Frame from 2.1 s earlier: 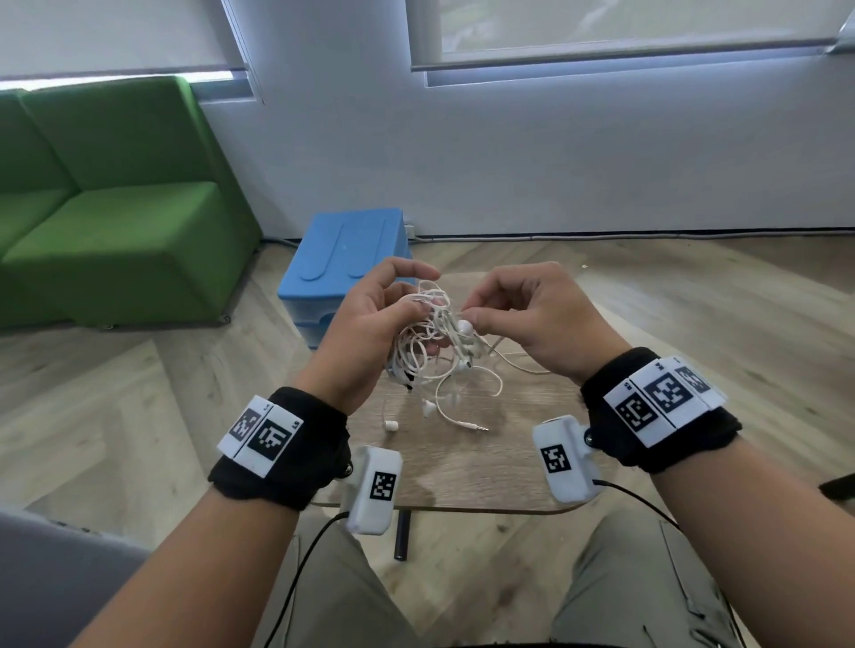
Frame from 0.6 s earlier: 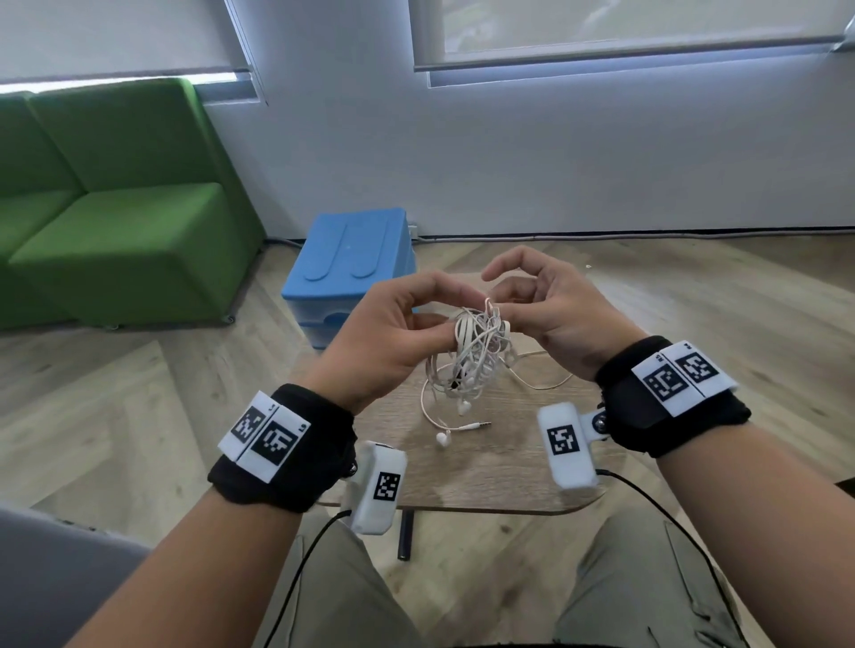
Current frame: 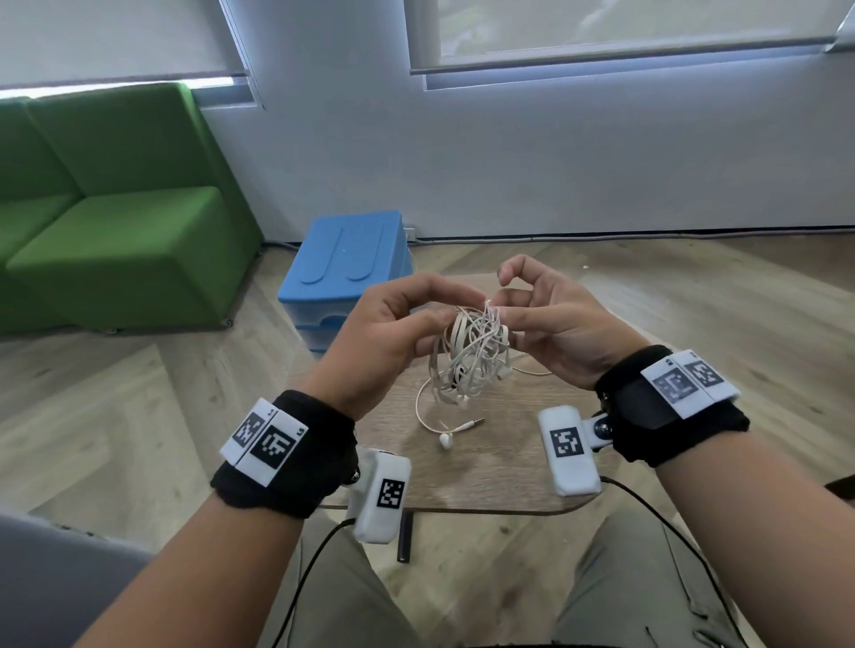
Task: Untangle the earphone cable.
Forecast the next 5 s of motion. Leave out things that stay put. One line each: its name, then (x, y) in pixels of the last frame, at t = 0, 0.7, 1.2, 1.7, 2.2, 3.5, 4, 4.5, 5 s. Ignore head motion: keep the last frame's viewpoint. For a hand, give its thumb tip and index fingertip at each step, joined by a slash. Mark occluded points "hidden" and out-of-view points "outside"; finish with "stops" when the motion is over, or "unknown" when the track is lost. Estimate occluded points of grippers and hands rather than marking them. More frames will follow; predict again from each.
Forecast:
tangled white earphones: (470, 350) (468, 344) (466, 339) (464, 339) (453, 333) (462, 354) (471, 349) (474, 349) (451, 348)
left hand: (450, 313)/(476, 303) (441, 319)/(460, 285) (444, 302)/(460, 286) (445, 312)/(462, 295) (438, 311)/(458, 290) (466, 321)/(466, 332) (473, 326)/(463, 342) (468, 328)/(453, 347) (452, 306)/(454, 330)
right hand: (494, 317)/(506, 283) (485, 300)/(508, 271) (486, 300)/(483, 276) (486, 313)/(484, 281) (458, 319)/(481, 292) (476, 313)/(479, 326) (530, 278)/(522, 294) (547, 246)/(544, 267) (497, 302)/(500, 262)

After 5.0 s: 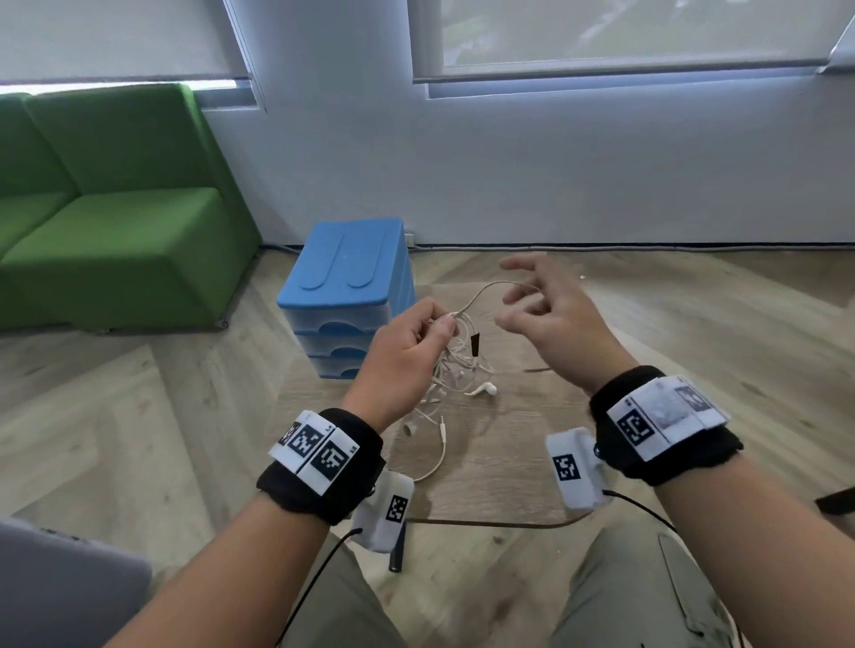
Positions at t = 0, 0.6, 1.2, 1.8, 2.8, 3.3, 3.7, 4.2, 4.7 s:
tangled white earphones: (452, 358) (439, 366) (433, 362) (424, 370) (406, 358) (419, 356) (423, 345) (442, 343) (454, 344)
left hand: (453, 316)/(454, 339) (438, 321)/(440, 344) (431, 315)/(439, 336) (421, 323)/(435, 341) (399, 308)/(420, 324) (409, 307)/(433, 309) (408, 285)/(433, 306) (413, 314)/(446, 297) (445, 317)/(457, 297)
right hand: (498, 313)/(501, 272) (498, 272)/(502, 296) (516, 304)/(504, 245) (540, 249)/(522, 271) (577, 327)/(564, 329) (536, 334)/(533, 315) (477, 371)/(477, 348) (487, 346)/(484, 334) (485, 328)/(482, 321)

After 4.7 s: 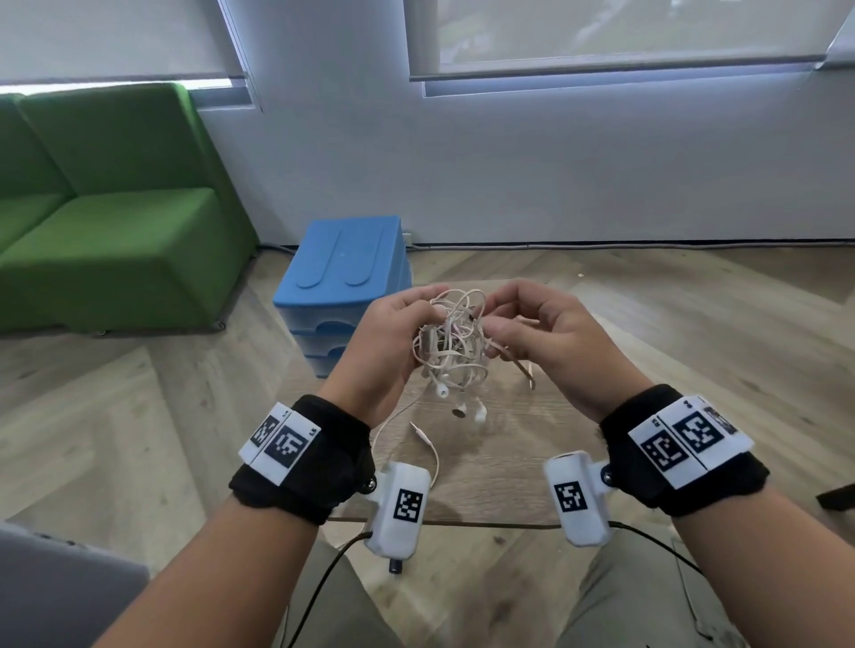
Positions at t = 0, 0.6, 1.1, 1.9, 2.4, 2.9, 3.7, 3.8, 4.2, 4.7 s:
tangled white earphones: (453, 342) (457, 364) (454, 346) (472, 371) (462, 372) (459, 368) (451, 368) (454, 369) (451, 370) (454, 351)
left hand: (444, 315)/(456, 295) (433, 340)/(448, 331) (437, 322)/(455, 309) (449, 345)/(497, 317) (438, 337)/(467, 298) (440, 333)/(471, 312) (432, 331)/(464, 322) (434, 330)/(470, 322) (430, 329)/(462, 311) (438, 329)/(463, 291)
right hand: (484, 326)/(481, 318) (558, 212)/(548, 237) (490, 382)/(510, 395) (529, 313)/(522, 296) (566, 265)/(579, 270) (495, 296)/(498, 318) (476, 311)/(506, 299) (469, 338)/(484, 323) (539, 260)/(533, 284) (501, 348)/(505, 356)

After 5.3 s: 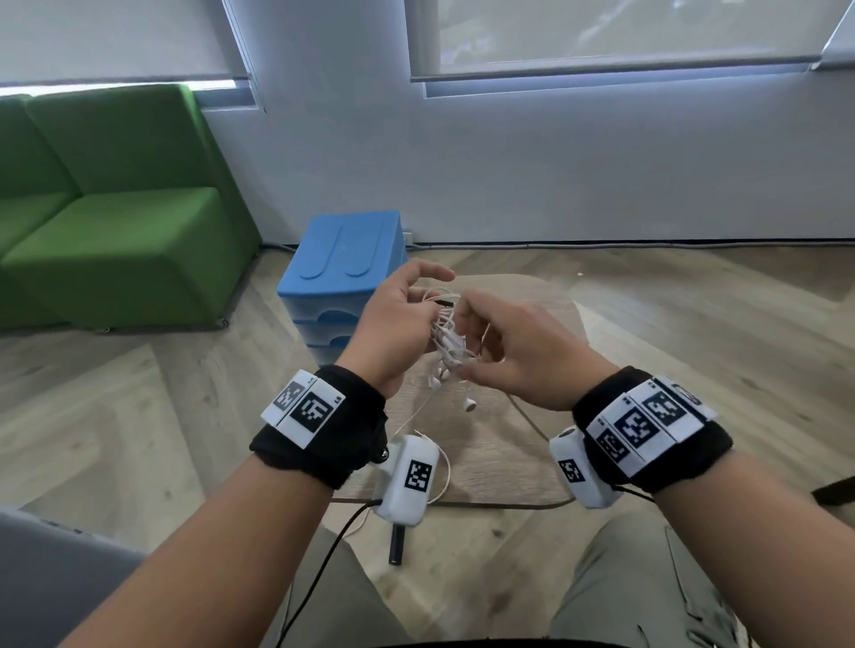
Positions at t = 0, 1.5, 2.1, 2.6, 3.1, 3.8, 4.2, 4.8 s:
tangled white earphones: (449, 338) (470, 352) (460, 341) (465, 336) (470, 333) (471, 335) (472, 334) (464, 343)
left hand: (430, 316)/(454, 284) (473, 341)/(474, 340) (458, 327)/(470, 334) (470, 318)/(478, 330) (464, 323)/(466, 305) (481, 312)/(484, 308) (470, 309)/(485, 305) (457, 327)/(470, 304)
right hand: (454, 375)/(463, 339) (499, 327)/(498, 316) (480, 336)/(481, 323) (476, 305)/(480, 297) (516, 297)/(521, 302) (509, 289)/(513, 300) (509, 292)/(503, 305) (534, 259)/(533, 274)

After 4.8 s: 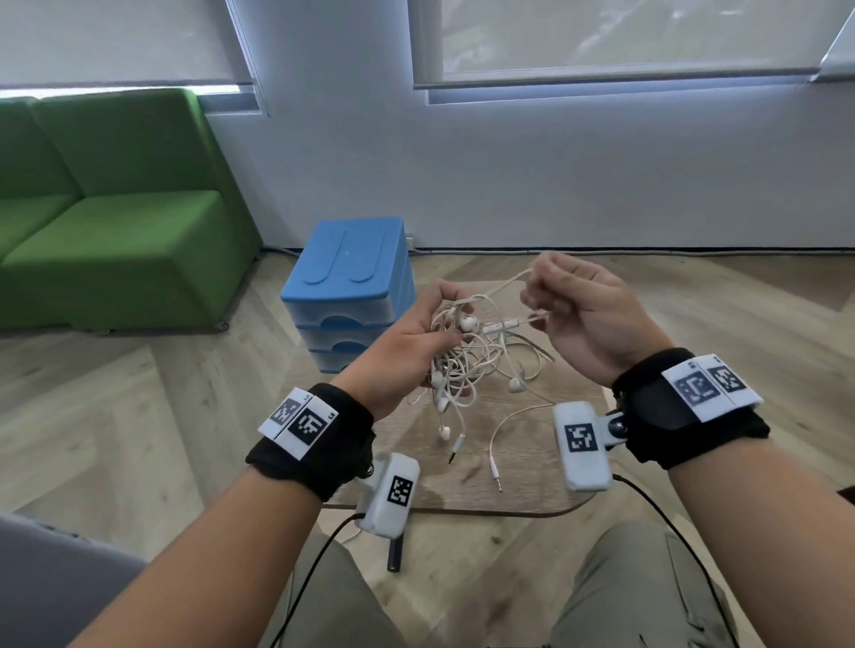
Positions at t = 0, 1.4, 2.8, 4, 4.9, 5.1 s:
tangled white earphones: (468, 350) (453, 353) (446, 346) (444, 359) (441, 354) (442, 352)
left hand: (461, 334)/(474, 311) (447, 324)/(457, 311) (441, 315)/(453, 308) (436, 336)/(454, 332) (426, 327)/(447, 324) (431, 325)/(449, 319)
right hand: (539, 267)/(537, 282) (491, 346)/(496, 347) (477, 326)/(461, 322) (470, 323)/(471, 338) (481, 307)/(468, 272) (494, 285)/(490, 313)

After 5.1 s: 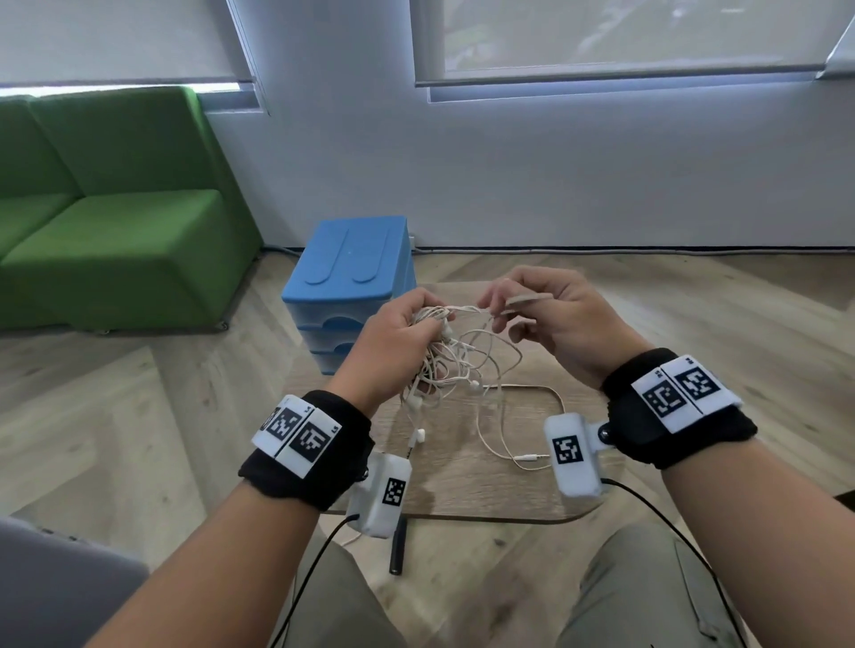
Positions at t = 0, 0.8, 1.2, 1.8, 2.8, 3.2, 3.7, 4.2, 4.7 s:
tangled white earphones: (448, 354) (418, 332) (420, 332) (428, 340) (442, 336) (446, 338) (459, 340) (478, 353) (464, 353)
left hand: (436, 326)/(455, 320) (402, 311)/(434, 298) (410, 319)/(438, 296) (420, 324)/(432, 300) (408, 319)/(455, 314) (404, 326)/(459, 309) (453, 335)/(468, 295) (472, 342)/(463, 292) (442, 310)/(479, 324)
right hand: (501, 285)/(497, 314) (551, 353)/(515, 348) (469, 338)/(477, 345) (511, 315)/(494, 305) (480, 319)/(479, 320) (484, 318)/(479, 311) (483, 313)/(482, 310) (482, 320)/(478, 316) (452, 379)/(464, 356)

